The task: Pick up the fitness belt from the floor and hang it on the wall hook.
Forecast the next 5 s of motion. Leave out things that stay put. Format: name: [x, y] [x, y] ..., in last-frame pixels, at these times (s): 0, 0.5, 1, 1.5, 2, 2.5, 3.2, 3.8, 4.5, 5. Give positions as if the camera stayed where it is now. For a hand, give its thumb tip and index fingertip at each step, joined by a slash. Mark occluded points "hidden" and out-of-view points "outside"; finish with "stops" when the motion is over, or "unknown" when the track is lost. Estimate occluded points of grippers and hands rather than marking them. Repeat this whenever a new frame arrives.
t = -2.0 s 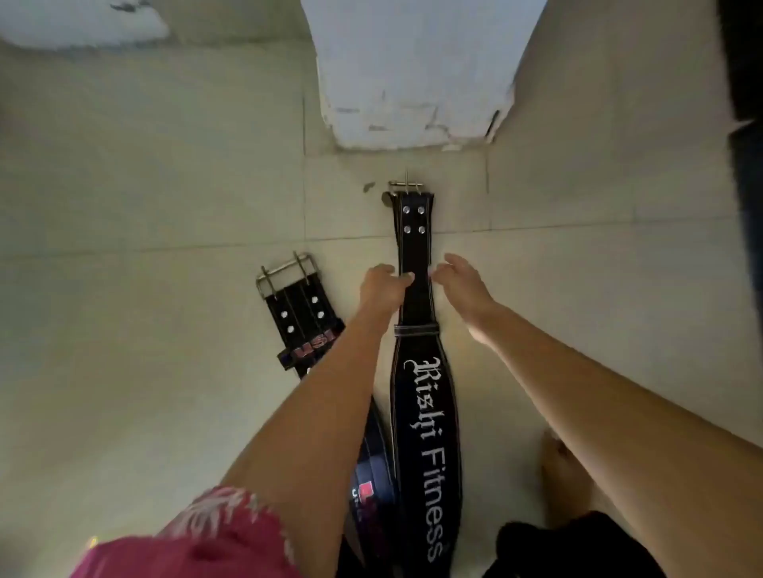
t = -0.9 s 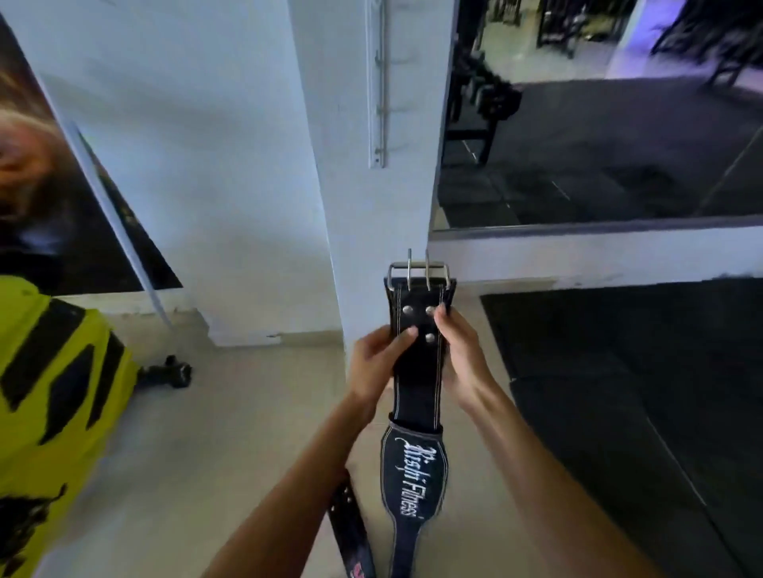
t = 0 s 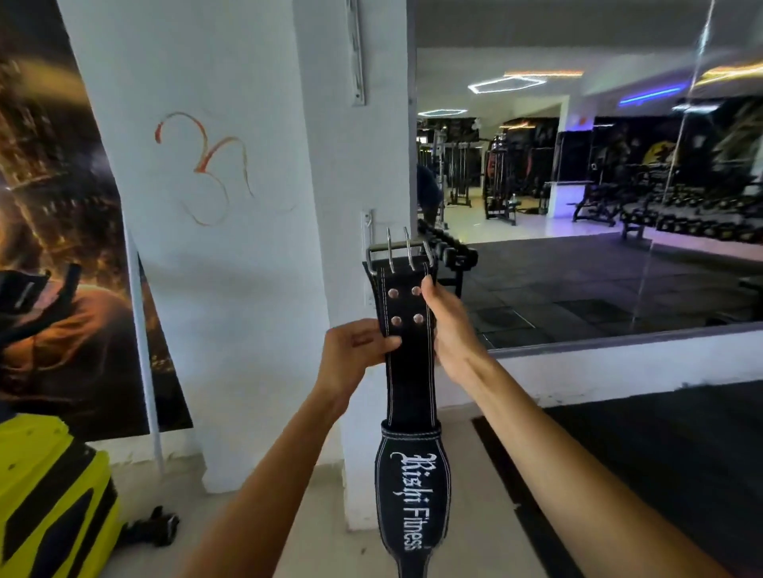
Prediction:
black Rishi Fitness belt: [414, 498] [413, 514] [444, 484] [450, 472] [441, 467] [446, 470] [441, 464] [430, 492] [449, 494] [484, 495]
left hand: [396, 347]/[399, 336] [409, 306]/[412, 287] [427, 290]/[429, 277] [433, 275]/[431, 269] [429, 284]/[428, 263] [432, 370]/[427, 377] [431, 304]/[426, 305] [436, 344]/[440, 333] [405, 290]/[424, 305] [414, 282]/[428, 302]
right hand: [419, 278]/[398, 285] [428, 308]/[423, 309] [446, 259]/[434, 257] [459, 252]/[444, 254] [446, 354]/[441, 347] [454, 313]/[447, 324] [437, 336]/[432, 333] [484, 319]/[443, 334] [441, 281]/[422, 295] [444, 283]/[428, 297]

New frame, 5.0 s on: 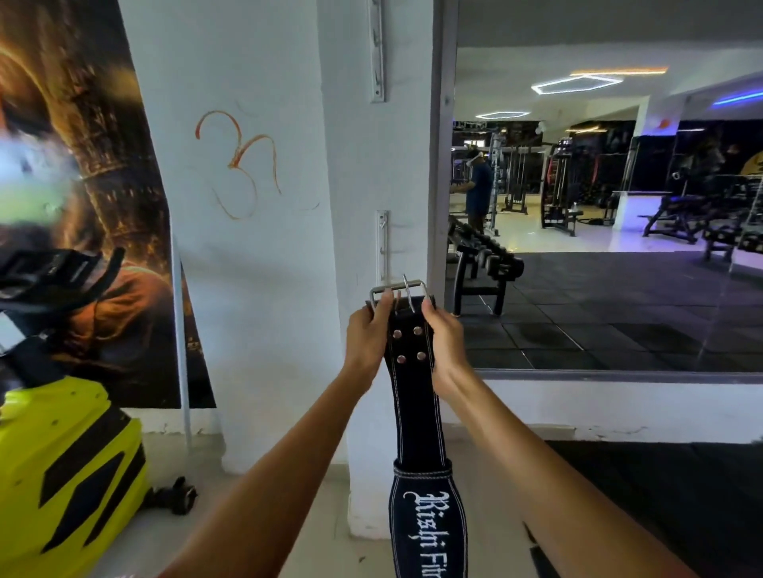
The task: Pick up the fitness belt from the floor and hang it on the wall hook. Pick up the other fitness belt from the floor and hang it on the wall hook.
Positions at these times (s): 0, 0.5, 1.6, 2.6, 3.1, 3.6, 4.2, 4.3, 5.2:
black Rishi Fitness belt: [429, 543] [286, 313] [319, 200] [373, 168] [369, 163] [365, 180] [336, 183] [335, 192] hidden
left hand: [388, 291]/[405, 314] [357, 271]/[375, 285] [349, 158]/[354, 164] [364, 48]/[361, 54] [374, 48]/[363, 59] [366, 82]/[364, 69] [366, 216]/[374, 223] [364, 230]/[373, 233] outside
right hand: [421, 295]/[402, 309] [382, 263]/[378, 288] [377, 161]/[376, 174] [377, 49]/[380, 54] [375, 40]/[380, 61] [380, 75]/[391, 58] [402, 217]/[397, 223] [401, 226]/[396, 231] outside

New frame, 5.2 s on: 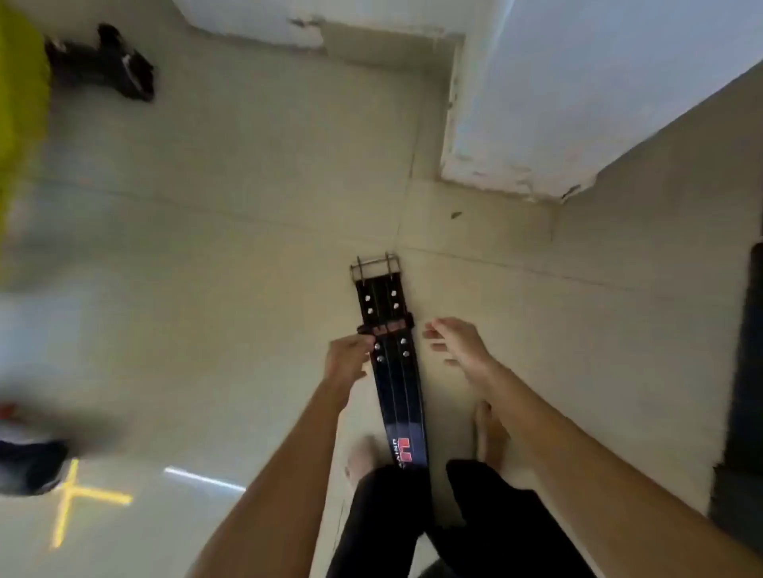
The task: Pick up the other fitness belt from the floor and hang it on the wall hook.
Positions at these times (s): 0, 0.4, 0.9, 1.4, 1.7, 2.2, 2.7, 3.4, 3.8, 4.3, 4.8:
left hand: [373, 345]/[379, 345] [371, 307]/[372, 313] [529, 439]/[558, 452] unknown
right hand: [435, 321]/[426, 332] [392, 303]/[394, 303] unknown

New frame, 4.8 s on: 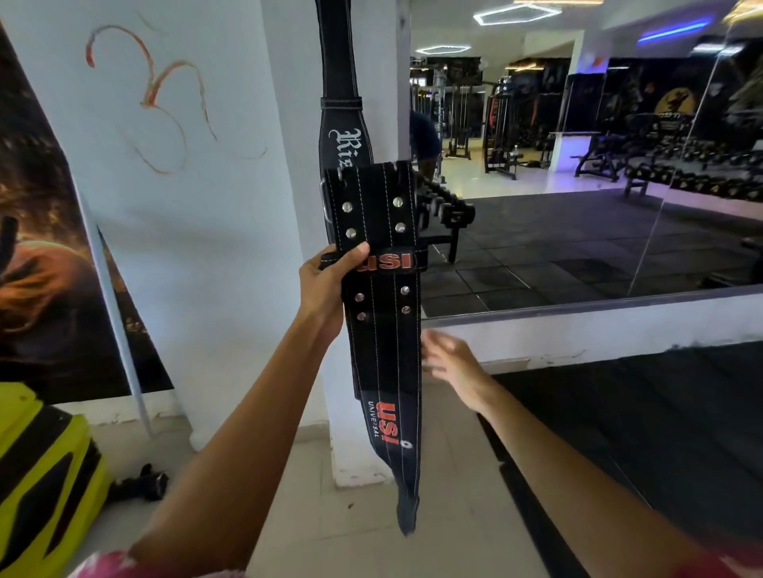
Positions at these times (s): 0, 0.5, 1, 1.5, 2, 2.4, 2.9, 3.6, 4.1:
wide black USI belt: [389, 381] [401, 436] [395, 437] [411, 419] [424, 355] [359, 166] [336, 80] stops
left hand: [368, 248]/[367, 250] [366, 228]/[394, 245] [368, 218]/[383, 229] [362, 211]/[376, 232] [357, 159]/[373, 183] outside outside outside outside
right hand: [419, 332]/[412, 335] [424, 213]/[401, 245] [423, 218]/[403, 221] [420, 198]/[400, 223] [425, 160]/[409, 170] outside outside outside outside

